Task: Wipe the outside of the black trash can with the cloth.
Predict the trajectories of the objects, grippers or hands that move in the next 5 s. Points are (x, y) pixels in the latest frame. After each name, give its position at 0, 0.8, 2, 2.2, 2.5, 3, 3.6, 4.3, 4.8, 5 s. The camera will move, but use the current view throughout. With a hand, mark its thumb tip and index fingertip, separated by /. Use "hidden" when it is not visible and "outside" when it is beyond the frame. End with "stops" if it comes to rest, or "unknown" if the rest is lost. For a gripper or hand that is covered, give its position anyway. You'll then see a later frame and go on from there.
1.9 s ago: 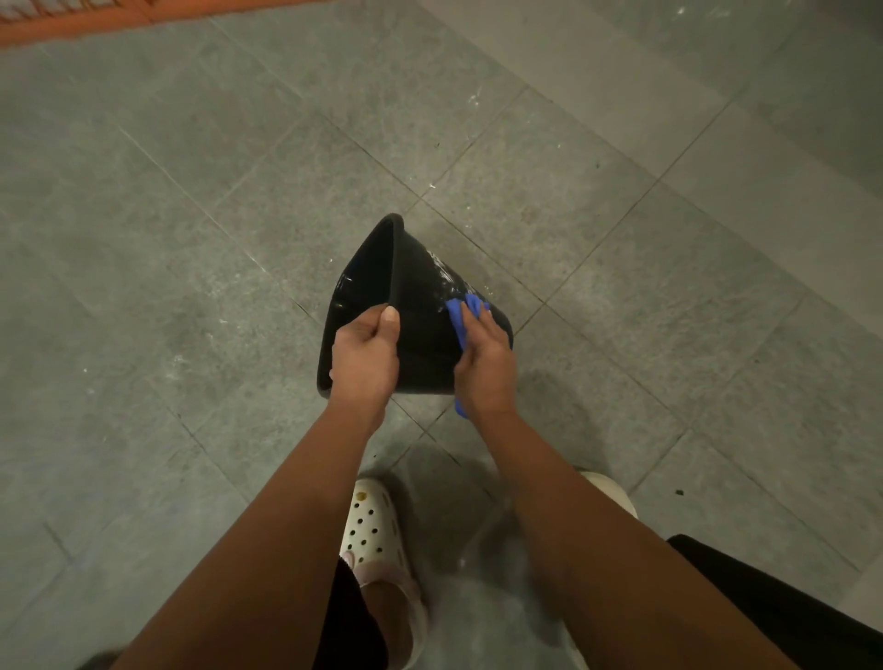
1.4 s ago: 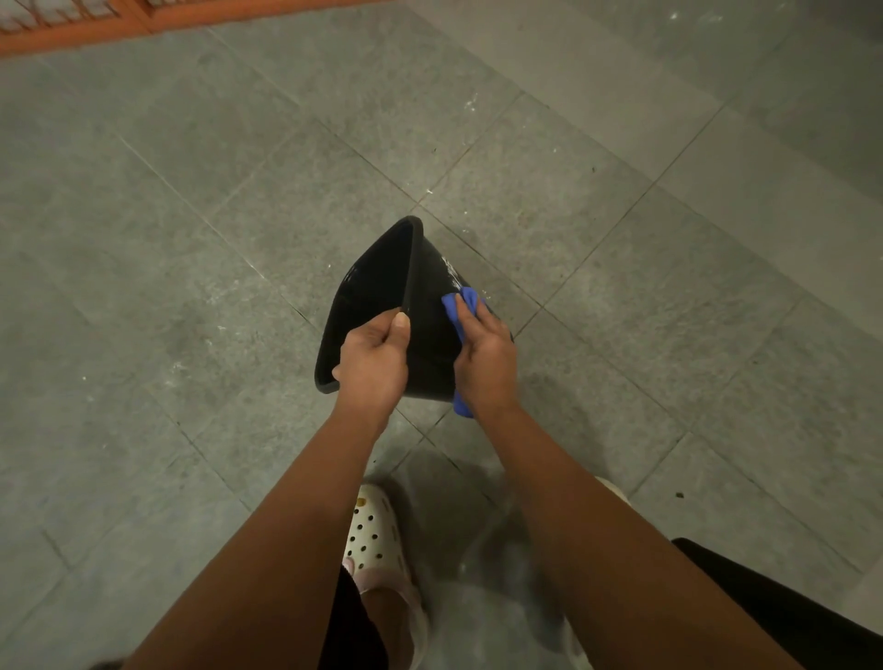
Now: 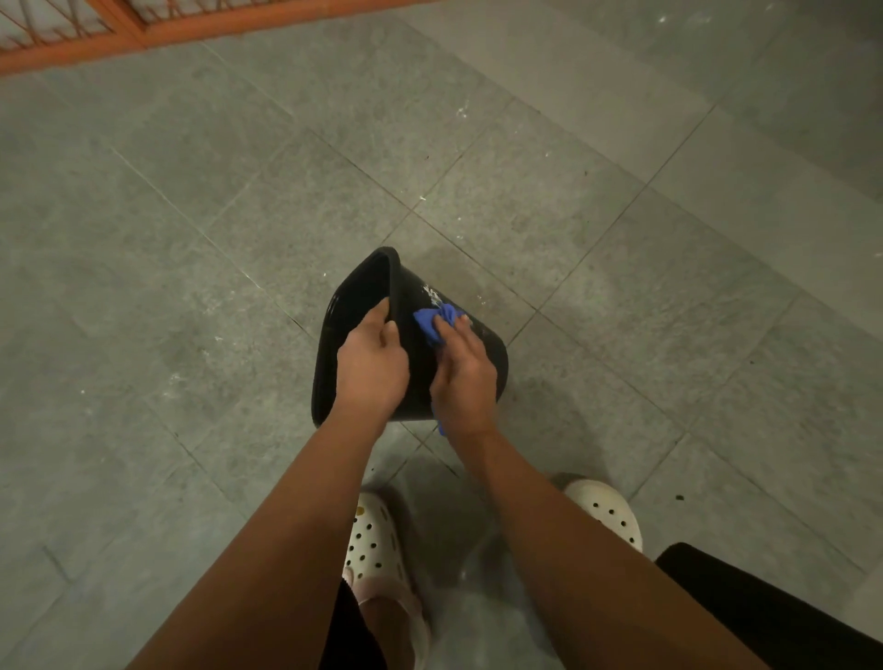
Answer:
black trash can: (407, 343) (406, 345) (404, 343) (402, 344) (402, 345) (398, 350) (399, 355) (397, 356) stops
blue cloth: (435, 323) (437, 323) (443, 337) (448, 326) (434, 331) (431, 326) (463, 338) (451, 342) (453, 335) (466, 345)
left hand: (385, 320)/(398, 294) (385, 326)/(396, 299) (386, 326)/(395, 305) (383, 328)/(392, 304) (379, 328)/(389, 304) (376, 329)/(383, 314) (368, 329)/(372, 318) (368, 333)/(373, 320) (369, 337)/(377, 327) (388, 320)/(394, 336)
right hand: (443, 349)/(441, 319) (445, 338)/(441, 320) (450, 357)/(452, 326) (452, 349)/(455, 316) (441, 351)/(441, 322) (440, 345)/(437, 324) (475, 368)/(466, 322) (465, 368)/(458, 328) (467, 365)/(459, 325) (476, 372)/(468, 333)

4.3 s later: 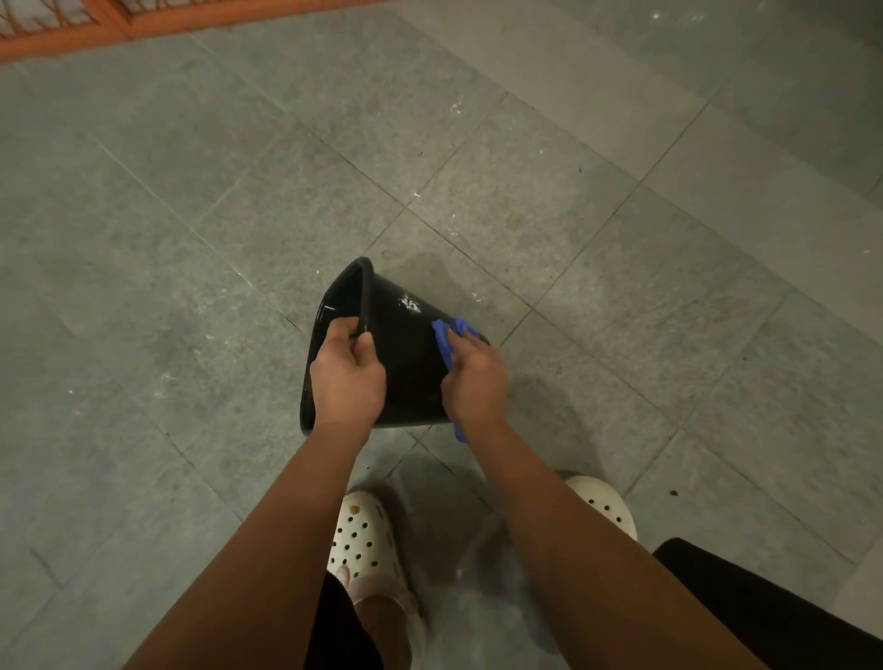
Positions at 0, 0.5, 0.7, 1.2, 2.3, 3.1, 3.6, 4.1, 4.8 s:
blue cloth: (447, 340) (449, 333) (462, 342) (481, 334) (490, 349) (448, 332) (426, 318) (418, 310) (437, 306)
left hand: (363, 331)/(368, 318) (364, 335)/(372, 325) (384, 317)/(389, 334) (387, 315)/(382, 295) (377, 336)/(381, 322) (372, 342)/(376, 328) (378, 337)/(383, 321) (384, 339)/(386, 312) (394, 345)/(402, 319)
right hand: (461, 365)/(454, 325) (463, 363)/(455, 322) (472, 369)/(464, 331) (492, 369)/(491, 327) (486, 374)/(496, 337) (460, 355)/(456, 315) (438, 344)/(430, 304) (434, 335)/(420, 296) (439, 330)/(436, 287)

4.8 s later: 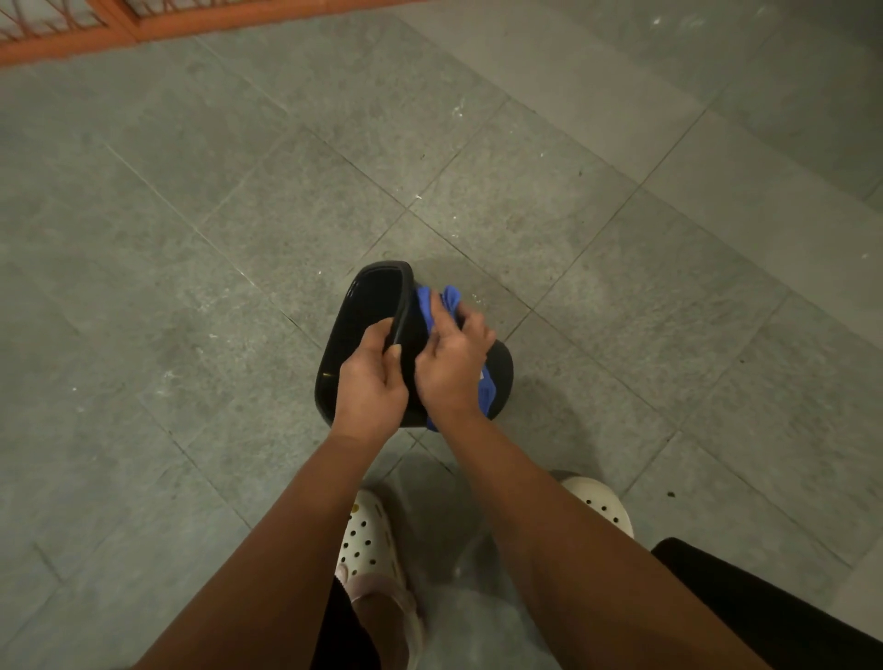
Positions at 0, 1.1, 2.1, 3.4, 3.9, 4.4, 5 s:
black trash can: (408, 351) (400, 369) (399, 363) (399, 360) (395, 343) (375, 304) (383, 324)
blue cloth: (436, 307) (426, 330) (445, 325) (479, 420) (501, 437) (483, 424) (483, 445)
left hand: (394, 345)/(402, 319) (374, 331)/(395, 333) (368, 327)/(387, 321) (368, 324)/(382, 319) (393, 325)/(404, 319) (430, 346)/(437, 331) (430, 408)/(446, 391)
right hand: (439, 330)/(436, 288) (434, 355)/(432, 316) (450, 348)/(455, 304) (498, 376)/(501, 330) (492, 382)/(494, 350) (481, 368)/(466, 342) (479, 392)/(460, 366)

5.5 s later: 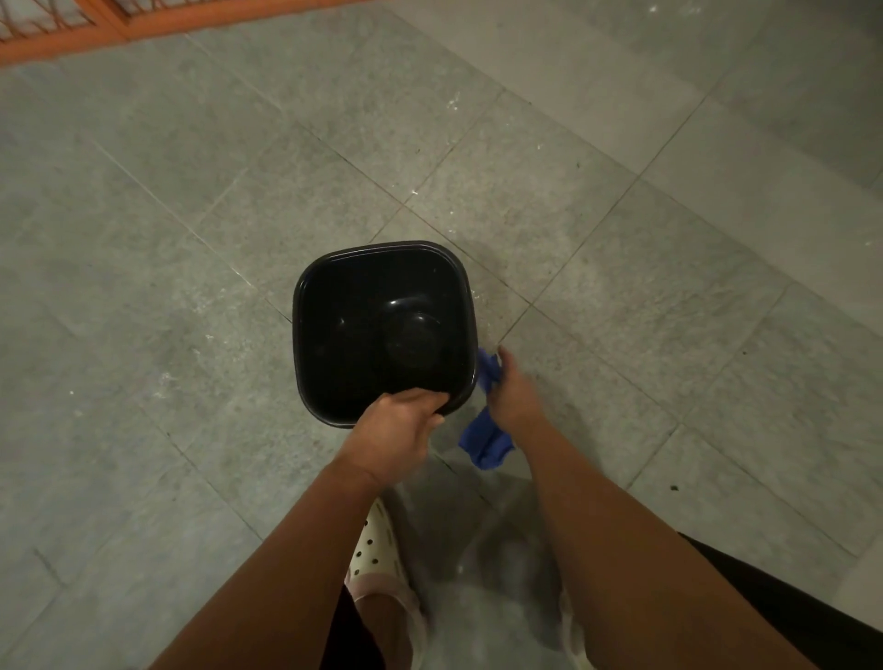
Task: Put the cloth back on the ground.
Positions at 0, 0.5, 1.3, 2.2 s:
blue cloth: (484, 426) (530, 363) (549, 347) (524, 337)
left hand: (441, 411)/(453, 388) (480, 375)/(479, 353) (545, 352)/(536, 352) (531, 387)/(530, 386)
right hand: (492, 385)/(499, 347) (541, 345)/(535, 339) (546, 340)/(556, 322) (535, 380)/(543, 373)

